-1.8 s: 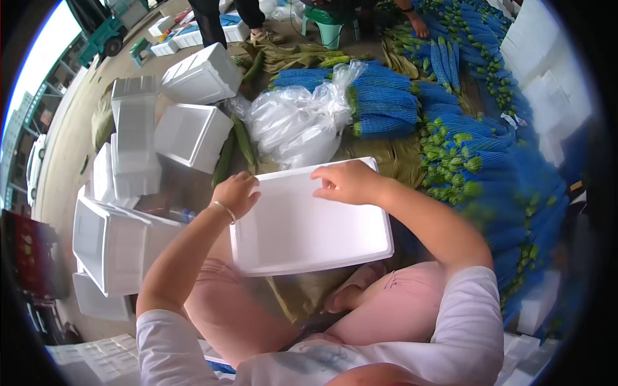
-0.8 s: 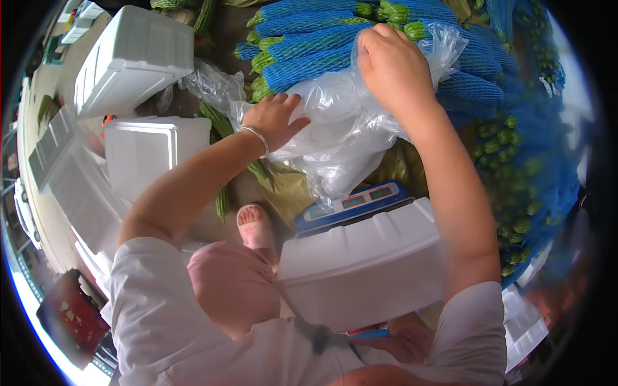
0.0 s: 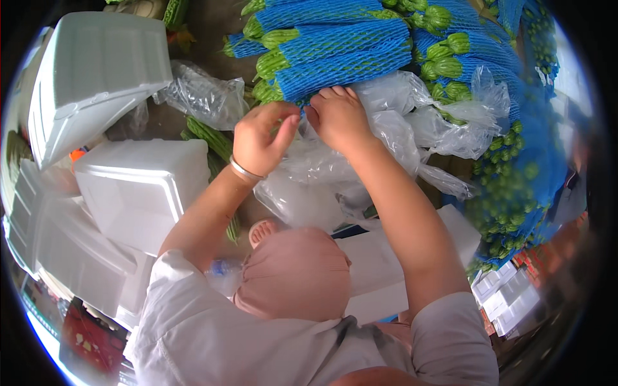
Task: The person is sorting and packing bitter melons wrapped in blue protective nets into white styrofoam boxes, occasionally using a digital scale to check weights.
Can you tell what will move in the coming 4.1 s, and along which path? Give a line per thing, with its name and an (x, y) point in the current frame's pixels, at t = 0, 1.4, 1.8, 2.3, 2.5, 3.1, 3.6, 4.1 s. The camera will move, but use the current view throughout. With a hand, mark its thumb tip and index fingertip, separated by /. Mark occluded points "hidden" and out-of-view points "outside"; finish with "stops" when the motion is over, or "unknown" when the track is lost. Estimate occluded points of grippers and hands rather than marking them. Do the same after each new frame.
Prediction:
bunch of blue-netted bitter melons: (328, 48) (335, 50) (339, 47) (333, 51) (328, 51) (331, 48) (340, 57) (339, 58)
half-netted bitter melon: hidden outside outside outside (283, 1) (283, 13) (305, 11) (311, 13)
left hand: (297, 129)/(295, 109) outside/(292, 5) (324, 11)/(304, 9) outside outside/(292, 2) outside/(302, 9) outside/(307, 15) outside/(316, 17)
right hand: (311, 110)/(317, 107) (351, 76)/(336, 73) (347, 77)/(343, 69) (375, 62)/(349, 68) (381, 59)/(353, 59) unknown

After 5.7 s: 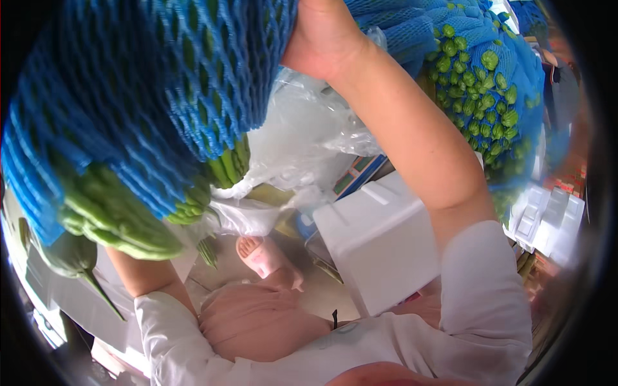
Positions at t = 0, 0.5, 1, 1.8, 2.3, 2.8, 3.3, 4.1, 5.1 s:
bunch of blue-netted bitter melons: (145, 106) (128, 134) (429, 152) (477, 261) (454, 246) (449, 243) (448, 241) hidden hidden
half-netted bitter melon: (106, 164) (199, 171) (444, 195) (501, 264) (475, 244) (478, 235) (535, 243) (415, 221) (409, 184)
blue-netted bitter melon: hidden hidden hidden hidden hidden (442, 267) (440, 275) (530, 254) (525, 209)
left hand: (87, 140)/(101, 135) (60, 240)/(70, 241) (504, 87)/(499, 122) (508, 263)/(499, 262) (480, 256)/(468, 244) (477, 245)/(476, 225) (531, 259)/(535, 237) (414, 239)/(400, 214) (409, 212)/(388, 196)

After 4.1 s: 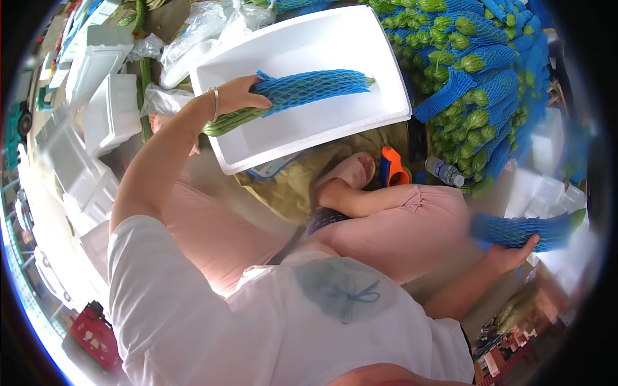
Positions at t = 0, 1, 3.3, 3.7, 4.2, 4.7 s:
half-netted bitter melon: (290, 96) (297, 70) (275, 99) stops
blue-netted bitter melon: (526, 232) (488, 109) (471, 67) (288, 71) (283, 72) (283, 72)
clear plastic liner: hidden hidden (271, 97) (304, 125) stops
pair of blue-netted bitter melons: (396, 81) (396, 81) (396, 81) (386, 74) (374, 66) (364, 59)
left hand: (268, 100)/(268, 85) (292, 94)/(271, 78) (157, 55)/(171, 44) (234, 151)/(236, 144) (259, 134)/(265, 124) (265, 124)/(275, 105)
right hand: (537, 239)/(534, 224) (494, 120)/(494, 105) (480, 80)/(476, 66) (311, 102)/(314, 67) (318, 53)/(317, 43) (379, 96)/(390, 61)

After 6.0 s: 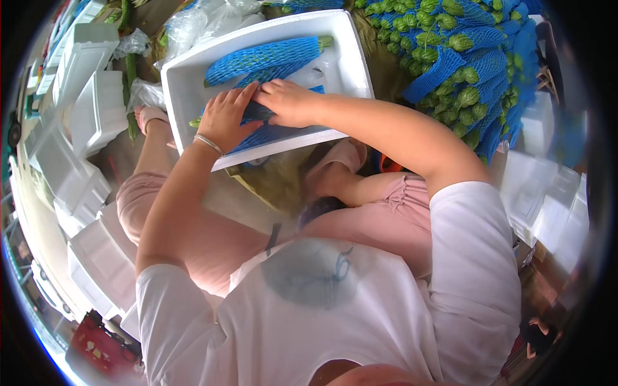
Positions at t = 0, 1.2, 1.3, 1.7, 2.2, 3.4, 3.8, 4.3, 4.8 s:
pair of blue-netted bitter melons: (266, 121) (291, 110) (286, 110) (279, 120) stops
blue-netted bitter melon: hidden (482, 193) (472, 139) (264, 90) (279, 85) (279, 85) (279, 85) hidden hidden
blue-netted bitter melon: hidden hidden hidden hidden hidden hidden (498, 200) (273, 70) (267, 72)
left hand: (256, 126)/(258, 85) (248, 128)/(252, 94) (247, 130)/(249, 95) (248, 130)/(247, 112) (208, 96)/(209, 79) (254, 100)/(239, 74) (254, 103)/(240, 77) (247, 118)/(237, 89) (232, 112)/(229, 94)
right hand: (274, 121)/(260, 99) (448, 222)/(463, 217) (451, 202)/(469, 182) (304, 93)/(280, 71) (438, 185)/(450, 196) (429, 186)/(442, 187) (479, 230)/(489, 207) (320, 71)/(299, 57) (307, 55)/(306, 32)

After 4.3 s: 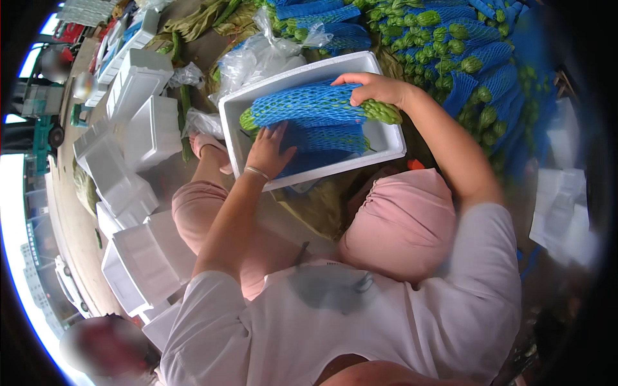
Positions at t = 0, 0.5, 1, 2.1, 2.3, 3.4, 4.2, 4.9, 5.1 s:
blue-netted bitter melon: (314, 104) (309, 106) (313, 102) (319, 114) (322, 116) (328, 126) (328, 126) hidden hidden
blue-netted bitter melon: hidden hidden hidden (328, 85) (325, 85) (312, 106) stops
blue-netted bitter melon: hidden hidden hidden hidden hidden hidden (487, 134) (304, 129) (314, 129)
left hand: (293, 147)/(284, 121) (280, 140)/(277, 125) (298, 119)/(299, 97) (317, 113)/(318, 88) (317, 112)/(318, 87) (261, 134)/(260, 115) (258, 148)/(258, 132) (240, 143)/(231, 126) (258, 141)/(248, 121)
right hand: (351, 104)/(334, 93) (340, 91)/(339, 70) (477, 189)/(473, 187) (318, 97)/(339, 72) (319, 104)/(334, 80) (446, 225)/(453, 220) (478, 184)/(491, 168) (368, 115)/(365, 94) (404, 119)/(401, 99)

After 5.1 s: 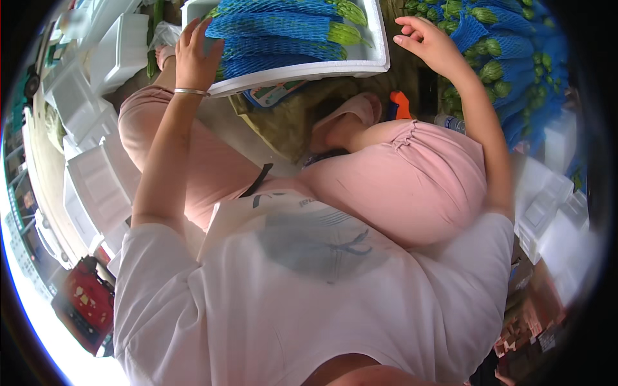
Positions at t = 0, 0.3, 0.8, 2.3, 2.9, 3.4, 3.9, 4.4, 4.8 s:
white styrofoam box: (286, 39) (286, 39) (286, 39) (286, 39) (286, 39) (286, 39) (286, 39) (285, 32) (301, 35)
blue-netted bitter melon: (280, 28) (280, 28) (282, 34) (284, 15) stops
left hand: (220, 39)/(211, 17) (255, 30)/outside (253, 47)/(251, 21) (257, 32)/(249, 8) (261, 12)/outside (264, 7)/outside (264, 9)/outside (198, 20)/(185, 14) (224, 65)/(219, 59)
right hand: (397, 38)/(397, 18) (422, 52)/(421, 34) (376, 7)/outside outside (283, 6)/outside (338, 23)/(353, 10) (328, 4)/outside (380, 33)/(383, 27) (399, 47)/(399, 39)

